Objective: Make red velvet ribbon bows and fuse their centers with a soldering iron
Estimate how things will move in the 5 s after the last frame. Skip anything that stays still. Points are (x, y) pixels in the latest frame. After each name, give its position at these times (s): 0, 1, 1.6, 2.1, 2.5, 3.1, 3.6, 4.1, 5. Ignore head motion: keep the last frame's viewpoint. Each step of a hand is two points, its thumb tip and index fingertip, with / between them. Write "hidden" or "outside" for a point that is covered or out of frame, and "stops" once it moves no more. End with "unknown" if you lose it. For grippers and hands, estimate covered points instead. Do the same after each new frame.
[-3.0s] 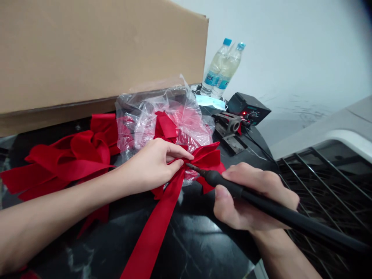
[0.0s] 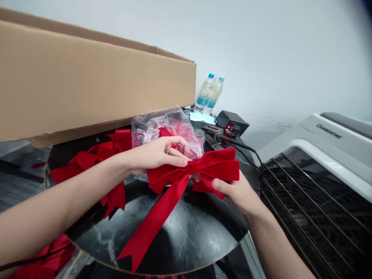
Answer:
red velvet ribbon bow: (191, 168) outside hidden hidden hidden hidden hidden hidden hidden
red velvet ribbon bow: (93, 160) (93, 160) (106, 143) (126, 100) (148, 151) (145, 121) (165, 189) stops
short red velvet strip: hidden hidden hidden hidden hidden hidden (171, 150) (175, 148) (178, 136)
left hand: (191, 164)/(187, 154) outside unknown
right hand: (212, 178)/(204, 170) (103, 152)/(83, 150) (109, 133)/(101, 134) (129, 100)/(136, 79) (144, 146)/(151, 130) unknown

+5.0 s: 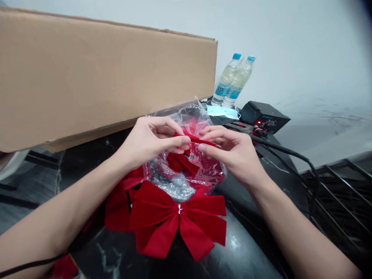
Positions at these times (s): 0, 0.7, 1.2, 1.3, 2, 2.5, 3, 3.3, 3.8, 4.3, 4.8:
red velvet ribbon bow: (179, 211) (179, 211) (179, 211) (179, 211) (179, 211) (188, 190) (185, 152) (185, 162) (189, 159) (192, 148) (201, 152)
short red velvet strip: (195, 139) (195, 145) (196, 149) (195, 149) (223, 150) (232, 139) (211, 172) (210, 174) (214, 165) (199, 150) (202, 152)
left hand: (191, 144)/(185, 138) (193, 147)/(195, 141) (194, 151)/(198, 139) (192, 150)/(199, 139) (181, 218)/(175, 205) (181, 175)/(191, 187) (194, 160)/(182, 132) (192, 176)/(191, 149) (194, 153)/(194, 168) (199, 144)/(194, 138) (205, 149)/(194, 155)
right hand: (199, 147)/(202, 142) (197, 151)/(197, 146) (197, 155)/(196, 152) (198, 154)/(197, 152) (225, 153)/(224, 156) (234, 144)/(231, 145) (217, 175)/(215, 175) (217, 176)/(214, 176) (226, 166)/(222, 166) (205, 158)/(200, 159) (205, 158)/(203, 162)

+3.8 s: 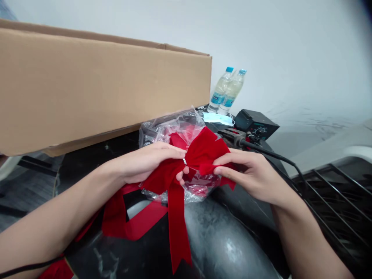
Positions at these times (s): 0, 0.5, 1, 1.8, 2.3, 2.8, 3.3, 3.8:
red velvet ribbon bow: (185, 163) (188, 152) (197, 156) (196, 152) stops
short red velvet strip: (209, 169) (194, 154) (198, 156) (197, 151) stops
left hand: (190, 157)/(190, 171) (195, 149)/(191, 143) (200, 154)/(191, 159) (192, 145)/(185, 151) (192, 144)/(187, 148) (193, 145)/(188, 149) (192, 145)/(187, 149) (195, 146)/(190, 146)
right hand: (220, 170)/(216, 169) (200, 162)/(196, 163) (200, 162)/(198, 166) (203, 156)/(202, 159) (203, 156)/(204, 160) (202, 157)/(203, 160) (203, 155)/(205, 163) (203, 154)/(208, 162)

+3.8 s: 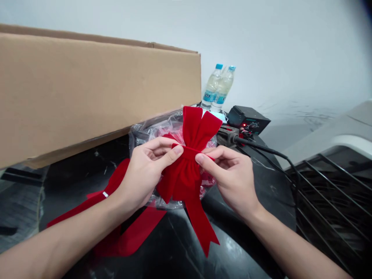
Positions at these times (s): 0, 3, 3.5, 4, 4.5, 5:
red velvet ribbon bow: (189, 154) (188, 176) (178, 153) (175, 151) (183, 161) (183, 162)
left hand: (186, 148)/(181, 148) (187, 192)/(184, 183) (182, 155)/(174, 153) (181, 150)/(172, 147) (185, 161)/(173, 161) (184, 163)/(177, 162)

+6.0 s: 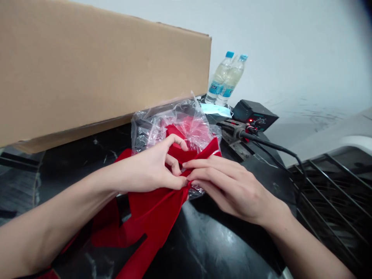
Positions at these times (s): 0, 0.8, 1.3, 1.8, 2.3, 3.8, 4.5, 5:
red velvet ribbon bow: (188, 182) (193, 189) (193, 187) (194, 165) (196, 162) (192, 151) (178, 131) (186, 142)
short red velvet strip: (189, 184) (191, 186) (190, 184) (197, 163) (199, 160) (195, 153) (181, 130) (190, 141)
left hand: (189, 184)/(187, 154) (199, 193)/(198, 159) (198, 194)/(199, 175) (196, 167)/(193, 167) (201, 165)/(193, 164) (196, 149)/(191, 150) (181, 127)/(176, 134) (190, 143)/(183, 143)
right hand: (198, 183)/(189, 182) (199, 184)/(191, 179) (196, 181)/(191, 185) (207, 174)/(207, 170) (213, 165)/(204, 164) (198, 163)/(201, 172) (199, 185)/(200, 181) (213, 203)/(209, 204)

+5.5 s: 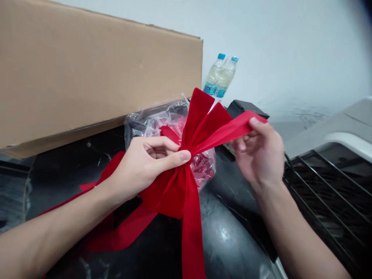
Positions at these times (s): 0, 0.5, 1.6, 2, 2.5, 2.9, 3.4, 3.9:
black soldering iron: (243, 136) (243, 136) (243, 136) (243, 136) (243, 136) (252, 136) (290, 166) (253, 176)
red velvet ribbon bow: (188, 156) (188, 152) (196, 162) (195, 163) (195, 164) (193, 163) (190, 163) (188, 165)
short red velvet strip: (192, 154) (191, 152) (196, 162) (195, 162) (195, 163) (193, 162) (190, 163) (189, 164)
left hand: (191, 159)/(183, 158) (191, 153)/(188, 148) (197, 165)/(201, 159) (195, 164)/(197, 157) (195, 166)/(195, 158) (194, 164)/(194, 157) (191, 166)/(192, 158) (189, 167)/(191, 160)

